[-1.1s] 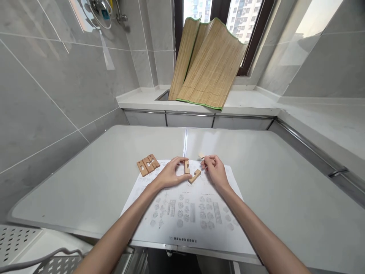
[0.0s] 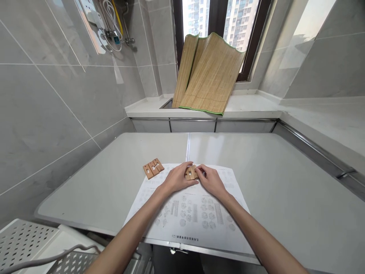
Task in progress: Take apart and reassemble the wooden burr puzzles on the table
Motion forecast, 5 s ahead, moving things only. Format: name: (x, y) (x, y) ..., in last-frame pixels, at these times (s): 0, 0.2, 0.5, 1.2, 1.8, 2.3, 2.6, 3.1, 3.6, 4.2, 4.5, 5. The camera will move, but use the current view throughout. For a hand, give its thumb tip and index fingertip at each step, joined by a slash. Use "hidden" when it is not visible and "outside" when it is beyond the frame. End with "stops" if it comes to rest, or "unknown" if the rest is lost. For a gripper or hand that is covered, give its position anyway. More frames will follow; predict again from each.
dark notched wooden slat: (159, 165) (159, 165) (159, 165) (159, 165) (159, 165) (159, 165) (159, 165) (159, 165) (159, 165) (161, 167) (160, 166) (169, 167)
light notched wooden block: (188, 174) (188, 175) (174, 175) (137, 186) (139, 185) stops
light notched wooden block: (192, 174) (192, 174) (178, 174) (142, 183) (143, 182) stops
light notched wooden block: (195, 172) (196, 173) (182, 172) (145, 180) (147, 179) stops
left hand: (197, 182)/(194, 164) (197, 182)/(196, 169) (184, 181)/(180, 165) (149, 184)/(141, 175) (159, 181)/(157, 179) (201, 166)/(197, 176) (194, 164)/(186, 173) (193, 168)/(185, 176) (193, 168)/(185, 176) (163, 167)/(160, 161) (161, 171)/(158, 163) (169, 173)/(169, 166)

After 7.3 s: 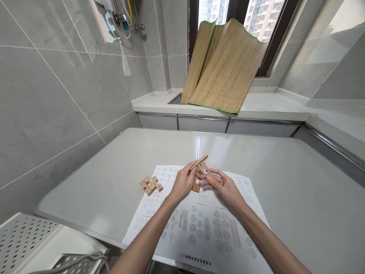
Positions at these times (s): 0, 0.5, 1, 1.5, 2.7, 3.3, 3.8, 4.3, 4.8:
dark wooden slat with slot: (200, 161) (202, 163) (200, 162) (206, 170) (216, 164) (213, 166) (202, 172) (203, 175) (201, 175)
dark notched wooden slat: (196, 186) (196, 186) (196, 186) (196, 186) (196, 177) (201, 162) (208, 167) (211, 173) (210, 176)
dark notched wooden slat: (205, 169) (205, 171) (203, 171) (202, 167) (214, 160) (210, 164) (206, 165) (206, 170) (206, 173)
left hand: (198, 168)/(203, 161) (196, 170)/(202, 161) (193, 170)/(200, 162) (199, 176)/(206, 169) (198, 178)/(193, 181) (193, 163)/(201, 166) (197, 166)/(204, 167) (200, 169)/(201, 175) (199, 169)/(199, 176)
right hand: (208, 176)/(206, 171) (208, 176)/(204, 173) (206, 176)/(202, 182) (206, 173)/(204, 181) (215, 167)/(213, 173) (212, 169)/(211, 173) (210, 172)/(213, 181) (207, 177)/(206, 183) (204, 182)/(213, 196)

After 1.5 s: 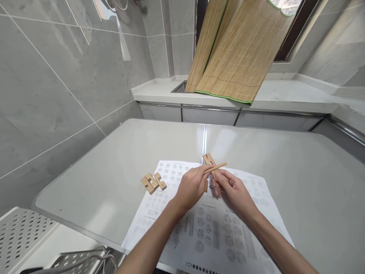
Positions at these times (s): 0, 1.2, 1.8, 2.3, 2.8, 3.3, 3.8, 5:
dark wooden slat with slot: (216, 167) (227, 161) (223, 164) (210, 169) (212, 173) (209, 173) (207, 166) (271, 184)
dark notched wooden slat: (206, 186) (204, 174) (211, 159) (219, 165) (221, 171) (221, 176) (219, 169) (263, 182)
dark notched wooden slat: (210, 164) (225, 157) (220, 160) (215, 162) (215, 167) (214, 171) (212, 169) (266, 187)
left hand: (208, 175)/(216, 166) (205, 176)/(199, 179) (202, 161)/(210, 163) (207, 165)/(214, 164) (210, 168)/(209, 173) (209, 167)/(207, 175) (209, 167)/(210, 172) (165, 192)/(156, 174)
right hand: (217, 172)/(213, 181) (227, 166)/(224, 171) (224, 168)/(221, 171) (221, 171)/(224, 181) (218, 177)/(216, 184) (215, 183)/(224, 198) (216, 180)/(212, 190) (269, 192)/(273, 193)

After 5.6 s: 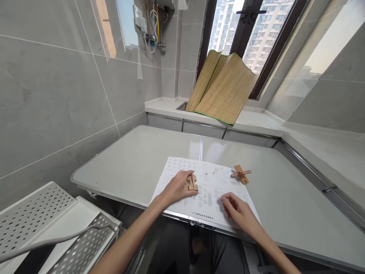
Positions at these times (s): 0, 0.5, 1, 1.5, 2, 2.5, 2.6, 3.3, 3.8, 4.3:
light notched wooden block: (187, 184) (197, 188) (194, 188) (191, 189) (190, 189) (189, 190) (190, 190) (191, 192) (191, 195) (191, 198)
light notched wooden block: (190, 183) (201, 190) stops
light notched wooden block: (194, 182) (207, 189) (213, 190) (211, 190) (210, 191) (209, 195) (208, 194) (192, 195) stops
left hand: (198, 194)/(194, 173) (208, 205)/(204, 178) (198, 199)/(194, 181) (199, 198)/(194, 182) (199, 203)/(193, 181) (198, 204)/(193, 182) (199, 205)/(193, 182) (201, 206)/(198, 188) (202, 209)/(198, 192) (203, 215)/(198, 192)
right hand: (222, 198)/(223, 206) (213, 200)/(211, 195) (210, 197)/(213, 197) (216, 195)/(211, 191) (214, 197)/(212, 193) (212, 200)/(212, 196) (212, 200)/(212, 196) (199, 199)/(195, 195) (201, 198)/(193, 192) (199, 199)/(196, 199)

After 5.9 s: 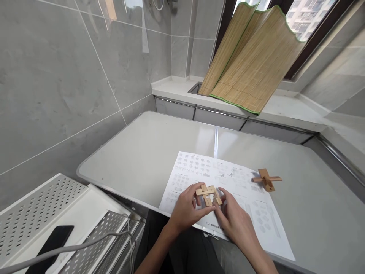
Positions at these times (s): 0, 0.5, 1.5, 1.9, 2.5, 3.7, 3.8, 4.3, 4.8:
light notched wooden block: (206, 196) (207, 196) (209, 206) (210, 206) (209, 205) (237, 186) (246, 185) (246, 170) (246, 170)
light notched wooden block: (217, 198) (217, 203) (214, 204) (212, 202) (212, 201) (240, 189) (249, 187) (249, 172) (249, 172)
light notched wooden block: (205, 191) (205, 193) (207, 199) (206, 200) (206, 200) (236, 188) (245, 182) (247, 168) (247, 168)
left hand: (215, 209)/(206, 185) (214, 212)/(206, 185) (214, 215)/(212, 196) (217, 219)/(209, 198) (214, 217)/(213, 198) (211, 209)/(209, 184) (210, 207)/(210, 189) (208, 203)/(210, 197) (207, 199)/(210, 200)
right hand: (217, 203)/(218, 191) (222, 202)/(220, 209) (216, 206)/(218, 209) (216, 202)/(218, 207) (215, 204)/(216, 207) (242, 191)/(239, 199) (249, 189)/(248, 193) (251, 198)/(248, 201) (256, 212)/(257, 213)

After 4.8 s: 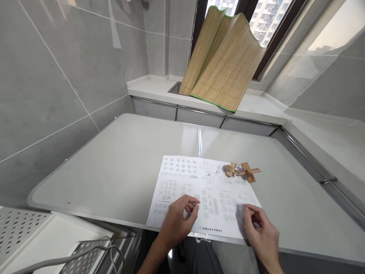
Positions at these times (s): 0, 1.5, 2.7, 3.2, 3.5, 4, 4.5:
dark wooden slat with slot: (252, 171) (252, 171) (252, 171) (252, 171) (252, 171) (252, 171) (261, 170)
dark notched wooden slat: (248, 170) (248, 170) (248, 170) (248, 170) (248, 170) (248, 170) (256, 168)
dark notched wooden slat: (249, 175) (249, 175) (249, 175) (249, 175) (249, 175) (249, 175) (257, 173)
left hand: (198, 207)/(200, 207) (197, 207)/(198, 208) (198, 212)/(197, 212) (196, 209)/(196, 215) (195, 206)/(196, 211) (195, 204)/(193, 212) (194, 206)/(192, 214)
right hand: (244, 210)/(244, 210) (249, 208)/(240, 207) (244, 209)/(236, 207) (245, 209)/(236, 208) (244, 208)/(236, 207) (253, 182)/(248, 184) (255, 173)/(258, 180)

